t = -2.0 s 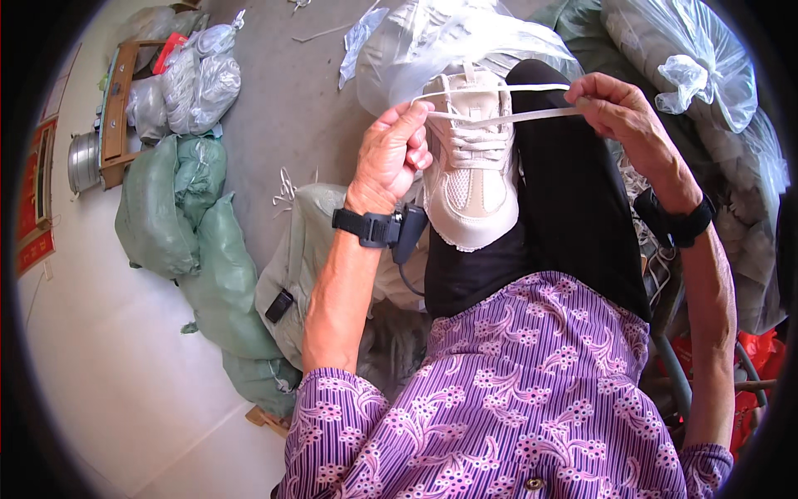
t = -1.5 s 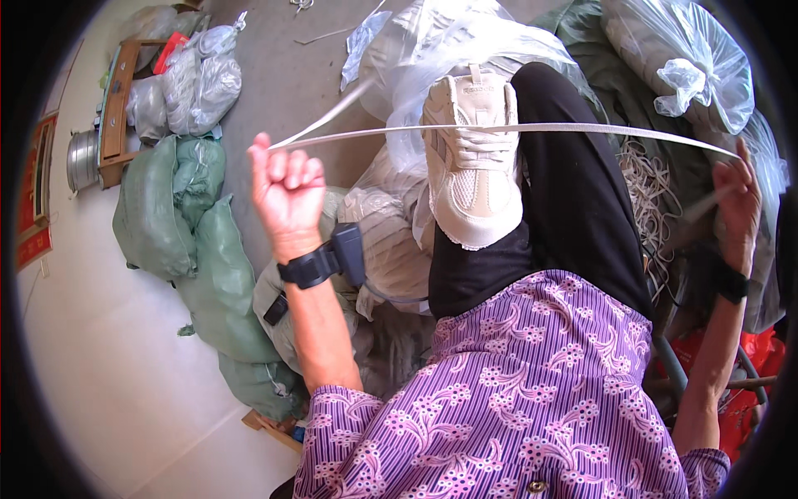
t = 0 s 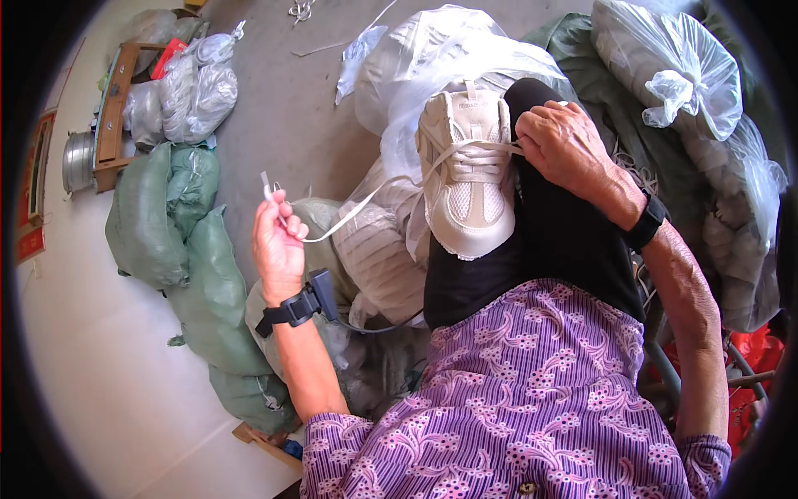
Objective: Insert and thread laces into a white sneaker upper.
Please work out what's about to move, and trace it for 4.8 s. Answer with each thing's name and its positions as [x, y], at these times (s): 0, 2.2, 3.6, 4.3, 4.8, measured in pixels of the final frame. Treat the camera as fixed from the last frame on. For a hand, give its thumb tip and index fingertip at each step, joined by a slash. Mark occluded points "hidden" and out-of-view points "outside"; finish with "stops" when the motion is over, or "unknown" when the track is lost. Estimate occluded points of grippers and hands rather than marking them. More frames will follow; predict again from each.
left hand: [267, 203]/[275, 191] [410, 142]/[420, 149] [448, 129]/[444, 137] [445, 132]/[451, 148] [396, 133]/[414, 135]
right hand: [529, 140]/[533, 137] [492, 148]/[496, 146] [523, 128]/[524, 126] [473, 125]/[461, 120] [515, 100]/[515, 99]

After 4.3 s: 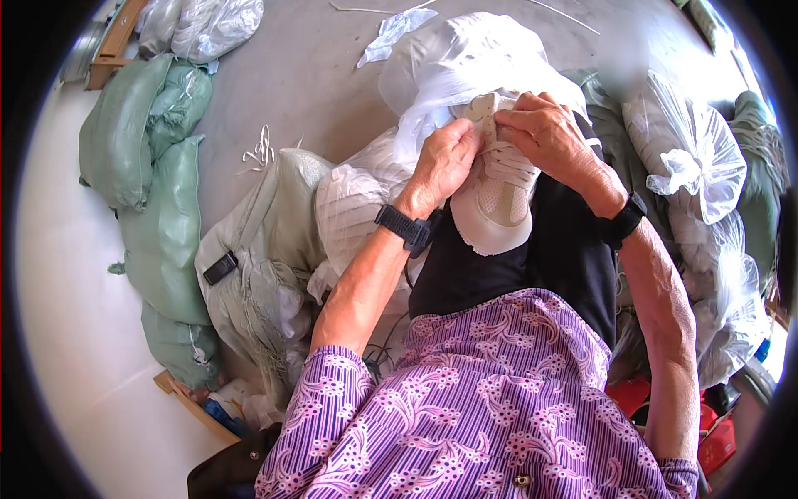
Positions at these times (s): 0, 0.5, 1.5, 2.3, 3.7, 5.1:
white shoelace: [509, 156] [512, 148] [514, 148] [551, 157] [535, 143] [547, 164]
left hand: [484, 128]/[479, 144] [445, 110]/[458, 119] [397, 96]/[422, 103] [556, 138]/[560, 125] [538, 148]/[533, 152] [532, 158]/[525, 152]
right hand: [513, 131]/[502, 122] [557, 124]/[557, 124] [638, 152]/[638, 149] [697, 167]/[699, 161] [545, 173]/[550, 160] [558, 127]/[550, 127]

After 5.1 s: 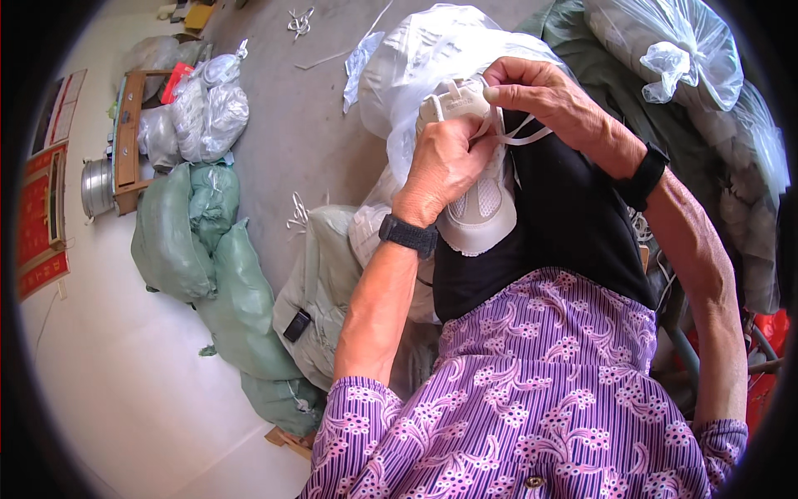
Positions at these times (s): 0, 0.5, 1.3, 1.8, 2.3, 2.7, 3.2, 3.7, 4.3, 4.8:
white shoelace: [509, 137] [512, 125] [475, 141] [480, 142] [479, 143] [480, 142] [481, 143] [485, 150] stops
white sneaker upper: [471, 172] [467, 175] [480, 170] [494, 170] [497, 171] [493, 171] [493, 171] [487, 174] stops
left hand: [494, 137]/[488, 134] [508, 144]/[506, 146] [436, 105]/[441, 105] [447, 101]/[444, 95] [452, 126]/[442, 122] [451, 127]/[444, 125] stops

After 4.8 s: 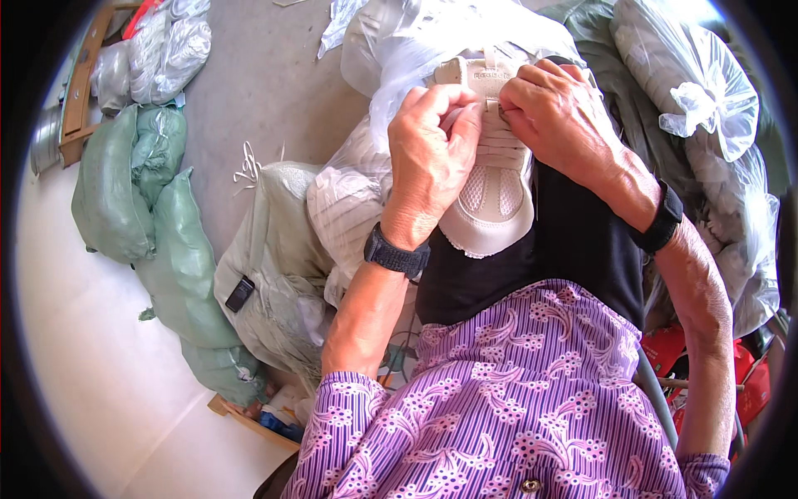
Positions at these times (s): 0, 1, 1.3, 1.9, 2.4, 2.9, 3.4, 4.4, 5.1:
white shoelace: [500, 136] [500, 134] [503, 130] [512, 125] [534, 117] [497, 136] [502, 135] [504, 113] [492, 123]
left hand: [473, 108]/[469, 100] [475, 103]/[471, 100] [476, 106]/[469, 101] [478, 103]/[473, 96] [525, 115]/[518, 105] [472, 97]/[472, 91] [480, 103]/[479, 92] [264, 127]/[259, 130] [437, 106]/[442, 94]
right hand: [510, 109]/[516, 104] [513, 103]/[516, 101] [546, 125]/[545, 120] [571, 139]/[572, 130] [592, 109]/[598, 103] [521, 110]/[529, 104] [514, 106]/[517, 99] [701, 138]/[705, 139] [551, 111]/[551, 102]

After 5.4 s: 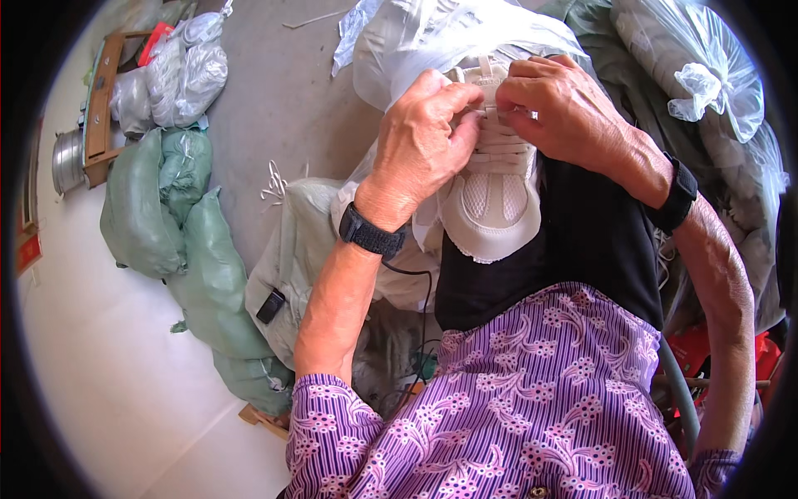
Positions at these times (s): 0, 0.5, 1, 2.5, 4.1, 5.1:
white shoelace: [501, 140] [506, 126] [524, 129] [500, 134] [497, 129] [490, 131]
left hand: [474, 114]/[480, 101] [477, 119]/[477, 97] [516, 114]/[511, 116] [460, 96]/[455, 100] [437, 75]/[435, 58] [461, 89]/[453, 116]
right hand: [517, 109]/[518, 103] [555, 94]/[553, 92] [549, 99]/[543, 92] [519, 103]/[514, 91] [544, 117]/[549, 103] [534, 132]/[515, 120]

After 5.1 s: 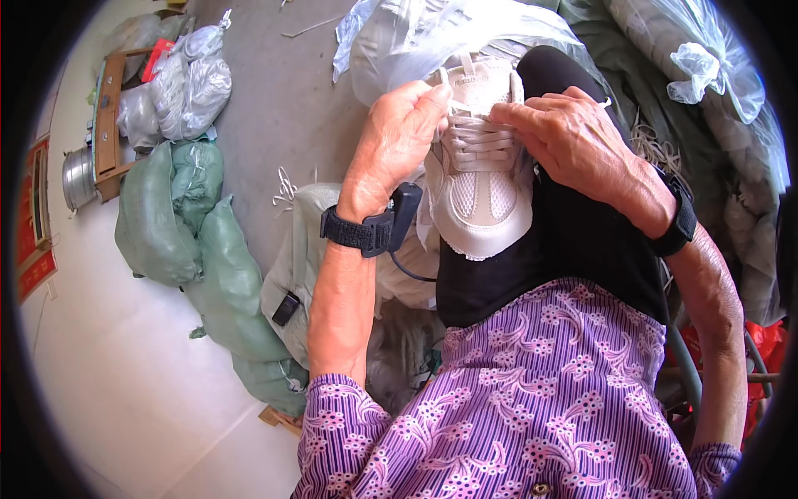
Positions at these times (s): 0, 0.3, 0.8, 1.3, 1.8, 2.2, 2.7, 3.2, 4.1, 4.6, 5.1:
left hand: [447, 91]/[444, 118] [458, 104]/[448, 139] [436, 87]/[442, 105] [457, 108]/[458, 90] [465, 109]/[451, 109] [443, 93]/[433, 110] [451, 110]/[453, 90] [442, 108]/[433, 112] [158, 293]/[169, 291] [251, 217]/[259, 212] [310, 169]/[327, 168]
right hand: [524, 128]/[505, 117] [531, 135]/[507, 121] [533, 134]/[505, 121] [532, 137]/[508, 119] [532, 139]/[506, 116] [530, 131]/[515, 116] [586, 117]/[588, 113] [621, 141]/[623, 141] [734, 181]/[729, 172] [559, 105]/[560, 94] [544, 116]/[542, 107]

